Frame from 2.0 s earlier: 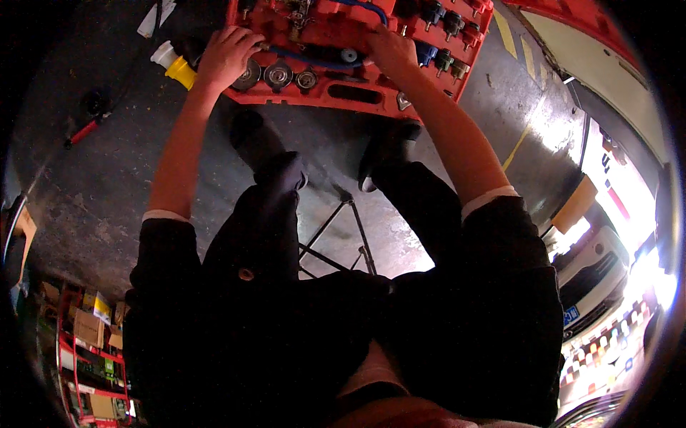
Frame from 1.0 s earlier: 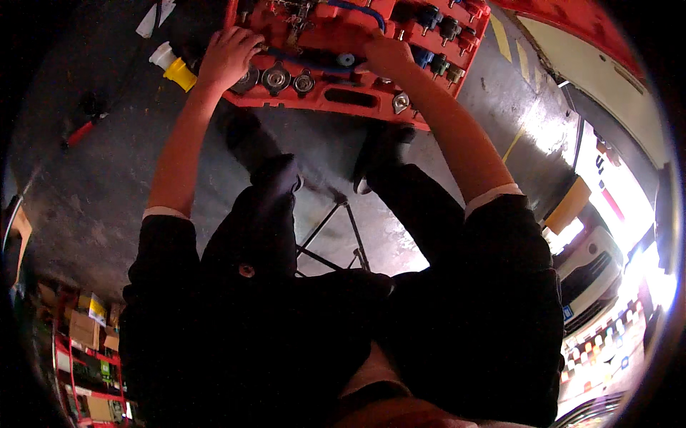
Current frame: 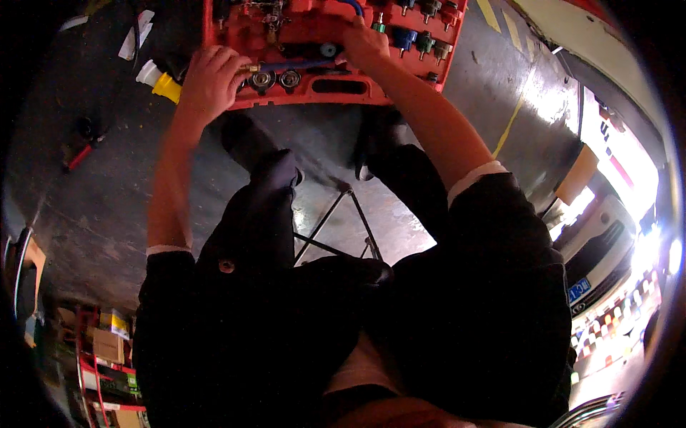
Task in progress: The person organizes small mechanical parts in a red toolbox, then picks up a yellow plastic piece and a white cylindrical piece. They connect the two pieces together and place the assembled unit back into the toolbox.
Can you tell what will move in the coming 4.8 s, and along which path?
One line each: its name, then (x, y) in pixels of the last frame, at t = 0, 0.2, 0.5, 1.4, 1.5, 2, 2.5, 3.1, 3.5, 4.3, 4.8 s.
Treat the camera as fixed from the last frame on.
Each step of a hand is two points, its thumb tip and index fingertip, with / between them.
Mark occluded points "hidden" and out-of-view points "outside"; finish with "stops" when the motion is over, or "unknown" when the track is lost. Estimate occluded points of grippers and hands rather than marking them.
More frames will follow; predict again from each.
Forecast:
blue hose with brass fitting: (319, 63) (321, 65) (324, 64) (326, 68) (329, 64) (324, 62) (323, 73) (319, 78) (318, 82) (326, 65) (325, 62)
small blue-grey disc: (328, 49) (328, 49) (328, 49) (335, 41) (361, 40) hidden hidden hidden hidden hidden hidden
wide black rubber adapter: (310, 49) (310, 49) (310, 49) (310, 49) (310, 49) (310, 49) (316, 51) (310, 53) (311, 50) (354, 113) (288, 114)
left hand: (244, 73)/(247, 60) (254, 93)/(252, 81) (250, 101)/(248, 88) (260, 115)/(258, 102) (258, 116)/(256, 103) (236, 74)/(235, 63) (280, 130)/(275, 116) (283, 138)/(278, 121) (281, 137)/(279, 120) (246, 96)/(246, 80) (236, 81)/(237, 66)
right hand: (339, 62)/(351, 42) (338, 61)/(350, 42) (338, 59)/(342, 37) (329, 50)/(335, 34) (347, 54)/(351, 38) (343, 55)/(346, 43) (321, 56)/(337, 40) (310, 65)/(334, 40) (315, 54)/(333, 35) (364, 130)/(365, 113) (350, 47)/(353, 37)

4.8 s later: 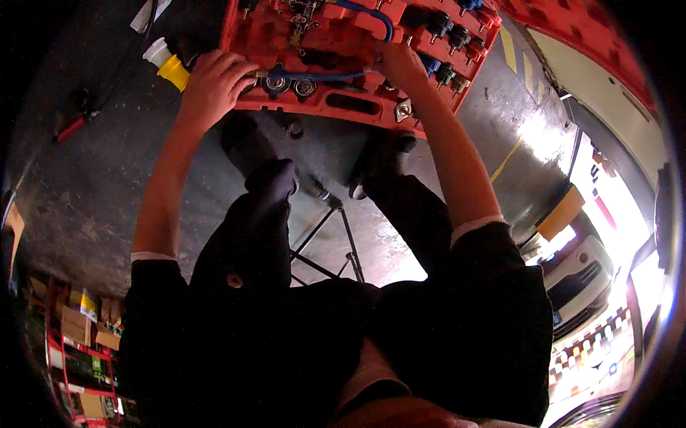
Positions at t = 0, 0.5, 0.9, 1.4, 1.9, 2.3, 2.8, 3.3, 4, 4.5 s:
blue hose with brass fitting: (345, 77) (341, 72) (343, 73) (345, 72) (338, 72) (313, 72) (321, 73) (353, 72) stops
black tapered rubber adapter: (319, 58) (319, 58) (319, 58) (319, 58) (319, 58) hidden hidden hidden (327, 70) (229, 114)
left hand: (249, 79)/(254, 64) (250, 48)/(255, 34) (269, 50)/(260, 37) (273, 49)/(262, 39) (271, 61)/(269, 47) (275, 71)/(277, 58) (281, 65)/(290, 48) (306, 42)/(306, 27) (303, 93)/(314, 57) (239, 122)/(231, 96)
right hand: (371, 64)/(375, 54) (360, 70)/(370, 51) (361, 70)/(370, 52) (359, 69)/(369, 50) (336, 60)/(351, 46) (311, 58)/(340, 40) (320, 52)/(356, 19) (342, 37)/(366, 9) (308, 80)/(321, 54) (245, 113)/(253, 90)

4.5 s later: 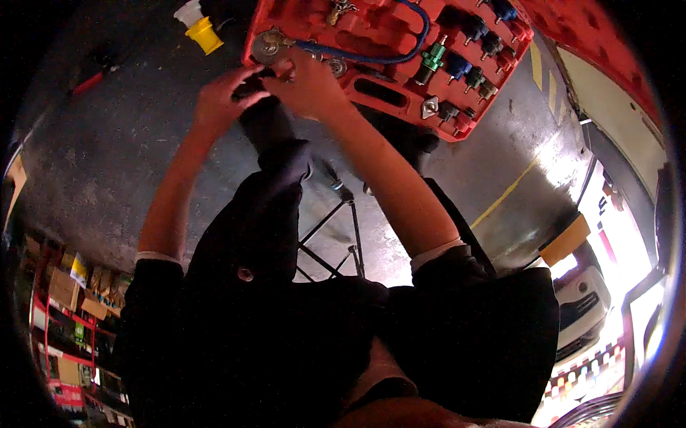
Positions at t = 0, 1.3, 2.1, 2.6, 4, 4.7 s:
blue hose with brass fitting: (381, 60) (381, 60) (360, 44) (386, 61) (390, 60) (395, 58)
wide black rubber adapter: (323, 104) (323, 104) (323, 104) (323, 104) (323, 107) (396, 72)
black tapered rubber adapter: (252, 85) hidden (223, 94) stops
small black rubber adapter: (240, 92) (212, 102) stops
left hand: (261, 93)/(257, 66) (313, 53)/(311, 22) (315, 58)/(315, 26) (313, 55)/(315, 22) (359, 53)/(369, 43) (355, 51)/(373, 43)
right hand: (270, 83)/(282, 62) (320, 34)/(320, 26) (365, 63)/(373, 50) (322, 57)/(331, 28) (322, 119)/(332, 99) (380, 71)/(396, 66)

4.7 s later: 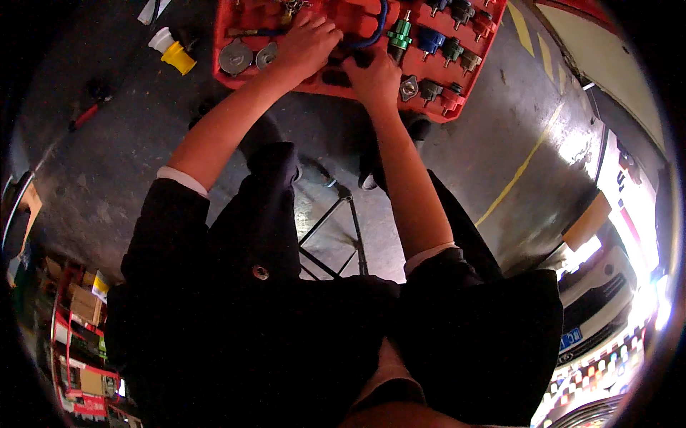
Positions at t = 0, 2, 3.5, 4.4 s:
blue hose with brass fitting: (359, 44) (382, 17) stops
wide black rubber adapter: (363, 58) (345, 48) (349, 41) (340, 42)
left hand: (322, 46)/(337, 34) (335, 54)/(342, 34) (335, 45)/(344, 20) (331, 45)/(333, 23)
right hand: (348, 60)/(365, 52) (348, 61)/(355, 35) (352, 52)/(355, 28) (343, 53)/(351, 27)

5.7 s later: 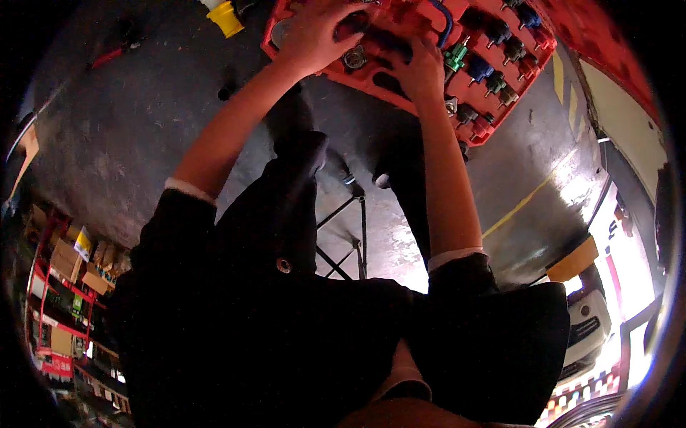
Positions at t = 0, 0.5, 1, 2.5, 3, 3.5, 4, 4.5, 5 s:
blue hose with brass fitting: (394, 46) (445, 28) (446, 26) (396, 51) (393, 50) (389, 52) (386, 50) (379, 44) (368, 36)
black tapered rubber adapter: (353, 24) (386, 28) (383, 38) (387, 33) (387, 32) (389, 35) (381, 40) hidden hidden
small black rubber adapter: (224, 94) (224, 94) (224, 94) (224, 94) (224, 94) (224, 94) (224, 94) (224, 94) (250, 71)
left hand: (357, 37)/(362, 5) (379, 37)/(399, 6) (370, 44)/(372, 27) (365, 41)/(373, 30) (367, 43)/(371, 29) (371, 48)/(375, 34) (365, 45)/(368, 29) (226, 88)/(211, 76) (264, 75)/(250, 54)
right hand: (392, 52)/(406, 35) (390, 43)/(403, 21) (393, 44)/(396, 24) (392, 42)/(383, 22) (390, 41)/(379, 24) (386, 40)/(379, 26) (391, 35)/(389, 20) (385, 53)/(391, 38) (369, 56)/(376, 38)

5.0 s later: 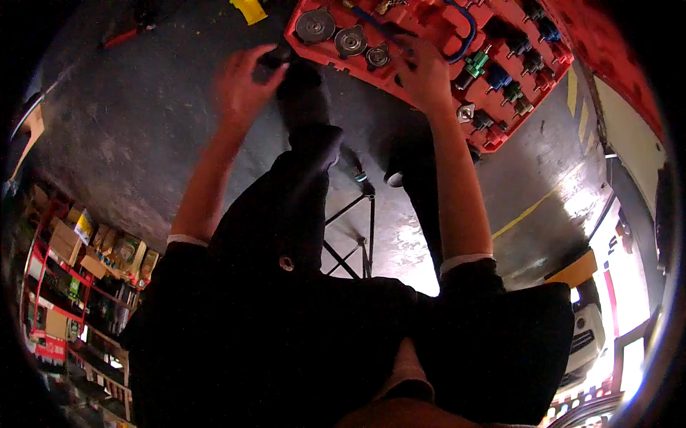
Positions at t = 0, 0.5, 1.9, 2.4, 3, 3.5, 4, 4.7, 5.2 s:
blue hose with brass fitting: (391, 35) (386, 36) (375, 29) (436, 62) (433, 63) (425, 52) (414, 48) (423, 53) (420, 50)
small black rubber adapter: (272, 60) (373, 23) hidden hidden hidden hidden hidden hidden hidden
left hand: (284, 66)/(271, 43) (375, 31)/(379, 9) (348, 12)/(348, 1) (355, 12)/(345, 1) (349, 12)/outside (388, 61)/(402, 35) (391, 67)/(406, 41) (397, 73)/(409, 41) (308, 18)/outside
right hand: (392, 55)/(400, 38) (394, 38)/(408, 22) (385, 29)/(394, 20) (366, 26)/(385, 20) (370, 23)/(386, 20) (401, 68)/(428, 53) (399, 67)/(427, 50) (416, 63)/(451, 52) (421, 66)/(448, 55)

